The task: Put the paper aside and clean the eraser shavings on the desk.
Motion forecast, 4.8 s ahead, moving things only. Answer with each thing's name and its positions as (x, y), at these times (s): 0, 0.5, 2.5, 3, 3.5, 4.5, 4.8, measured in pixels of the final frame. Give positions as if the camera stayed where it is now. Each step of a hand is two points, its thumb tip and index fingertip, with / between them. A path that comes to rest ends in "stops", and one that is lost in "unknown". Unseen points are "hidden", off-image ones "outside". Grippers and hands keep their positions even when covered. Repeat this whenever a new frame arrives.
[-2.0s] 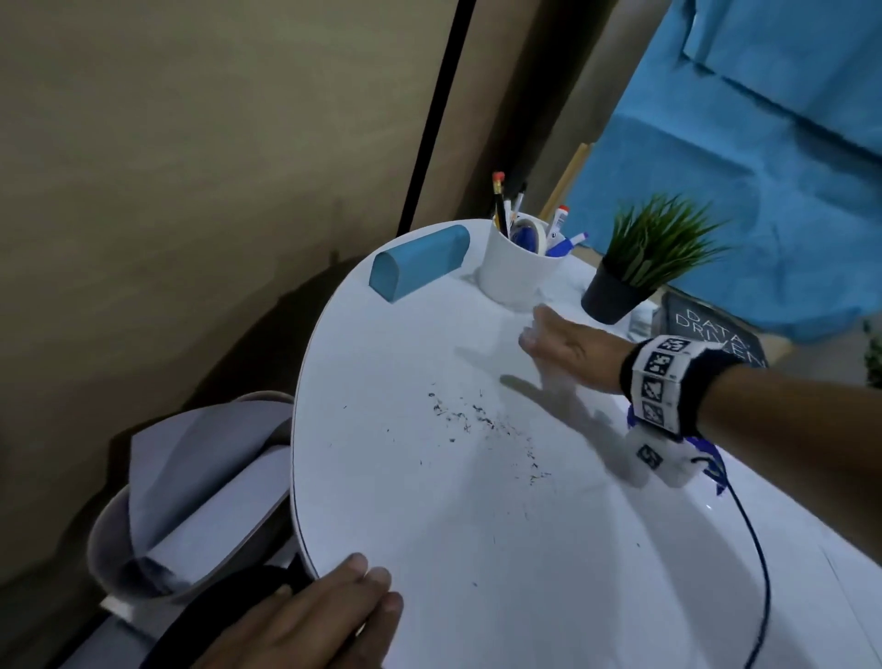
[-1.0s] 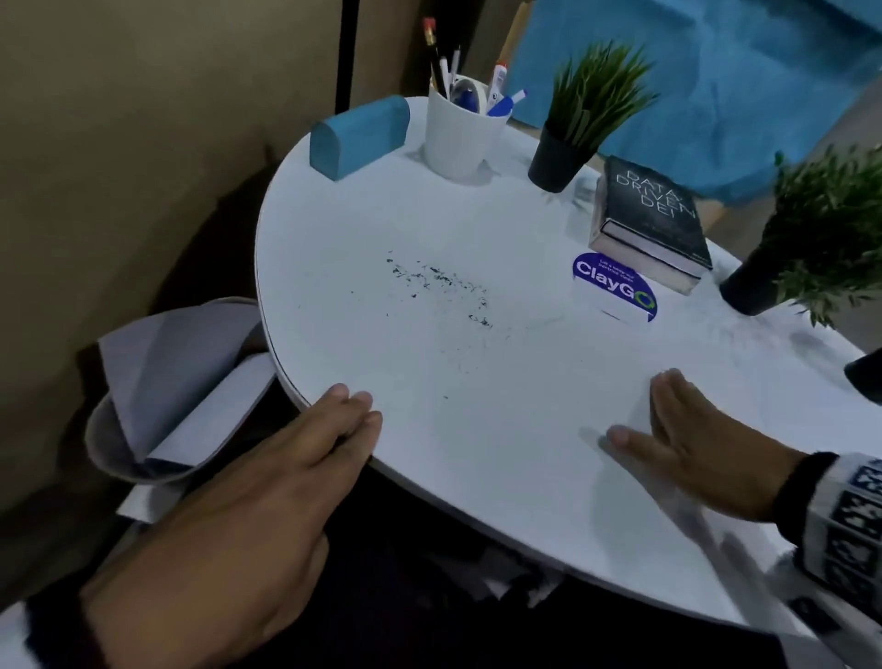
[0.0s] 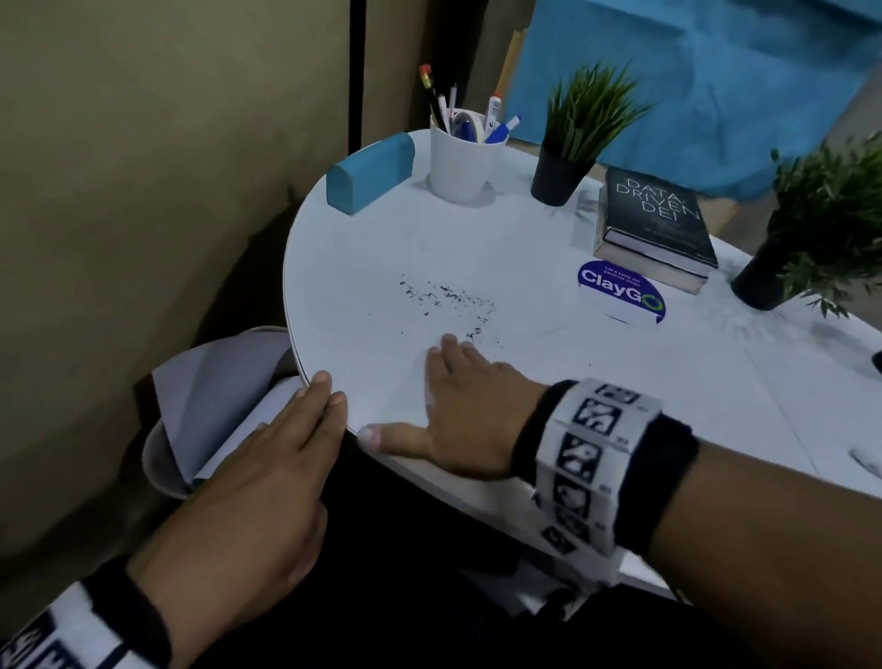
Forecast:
dark eraser shavings: (451, 298) (451, 298) hidden (426, 304) (427, 301) (413, 322) (421, 325)
right hand: (361, 437)/(438, 344) (343, 481)/(404, 359) unknown

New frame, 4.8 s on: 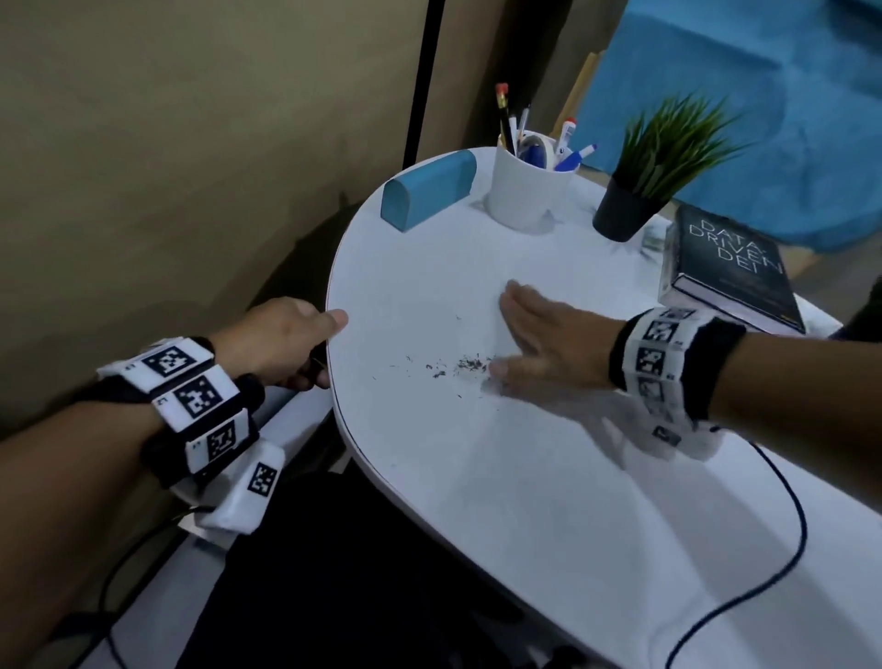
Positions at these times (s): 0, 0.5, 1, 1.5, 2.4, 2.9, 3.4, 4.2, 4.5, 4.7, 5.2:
dark eraser shavings: (467, 366) (450, 381) stops
left hand: (343, 309)/(332, 339) (344, 309)/(334, 343) (347, 310)/(334, 344) (345, 309)/(330, 348) (347, 310)/(338, 338) (346, 310)/(339, 340) (503, 391)/(535, 241) (316, 340)/(297, 361) (302, 354)/(314, 360) (307, 398)/(328, 415) (287, 416)/(306, 415)
right hand: (486, 361)/(505, 296) (500, 451)/(553, 372) (527, 502)/(595, 402) (521, 571)/(586, 437) (334, 547)/(465, 422) (539, 568)/(622, 494) (550, 130)/(423, 227) (596, 524)/(653, 460) (478, 395)/(513, 365) (460, 383)/(486, 360) (387, 360)/(382, 325)

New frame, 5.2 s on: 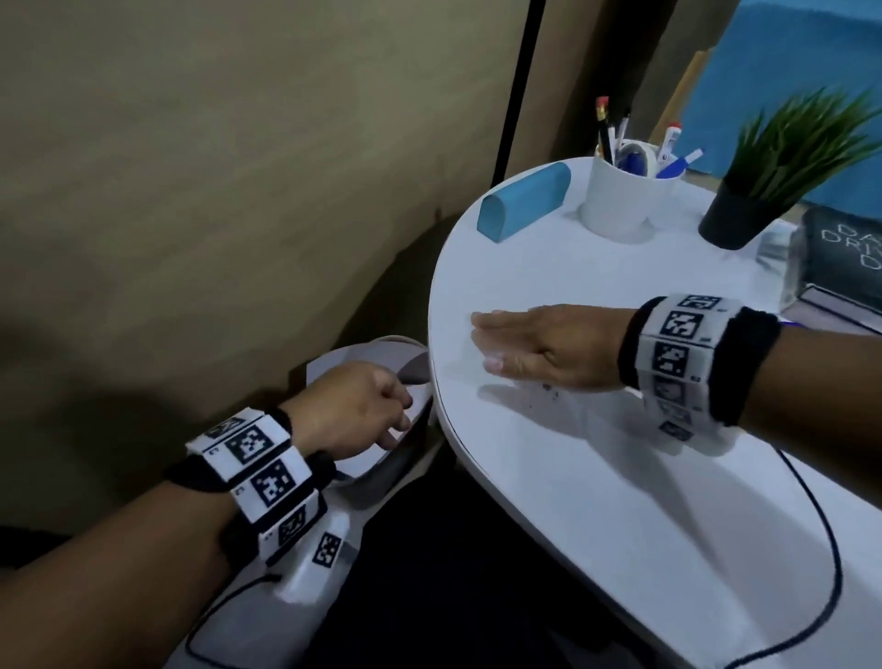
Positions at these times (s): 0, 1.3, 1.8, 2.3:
dark eraser shavings: (549, 389) (531, 379) (504, 398) (478, 408)
beige waste bin with paper sheets: (375, 421) (350, 467) (347, 477) (343, 491)
left hand: (394, 407)/(409, 407) (290, 589)/(306, 565) unknown
right hand: (487, 360)/(479, 329) (504, 476)/(536, 353) (496, 476)/(554, 365) (535, 427)/(590, 343)

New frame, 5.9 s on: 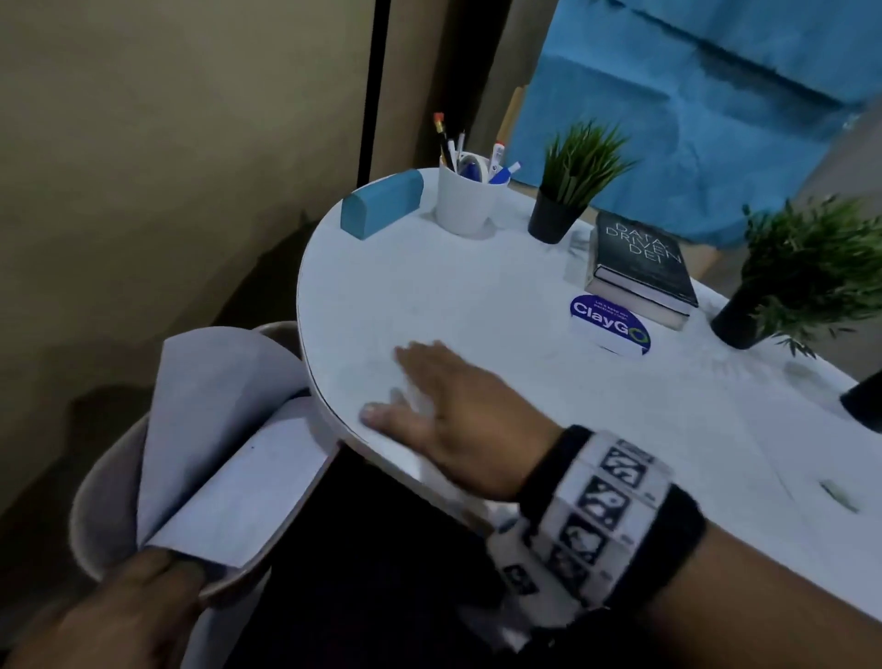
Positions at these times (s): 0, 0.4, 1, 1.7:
beige waste bin with paper sheets: hidden hidden (212, 440) (244, 411)
right hand: (361, 407)/(390, 366) (307, 492)/(364, 376) (237, 509)/(242, 451) (452, 484)/(427, 390)

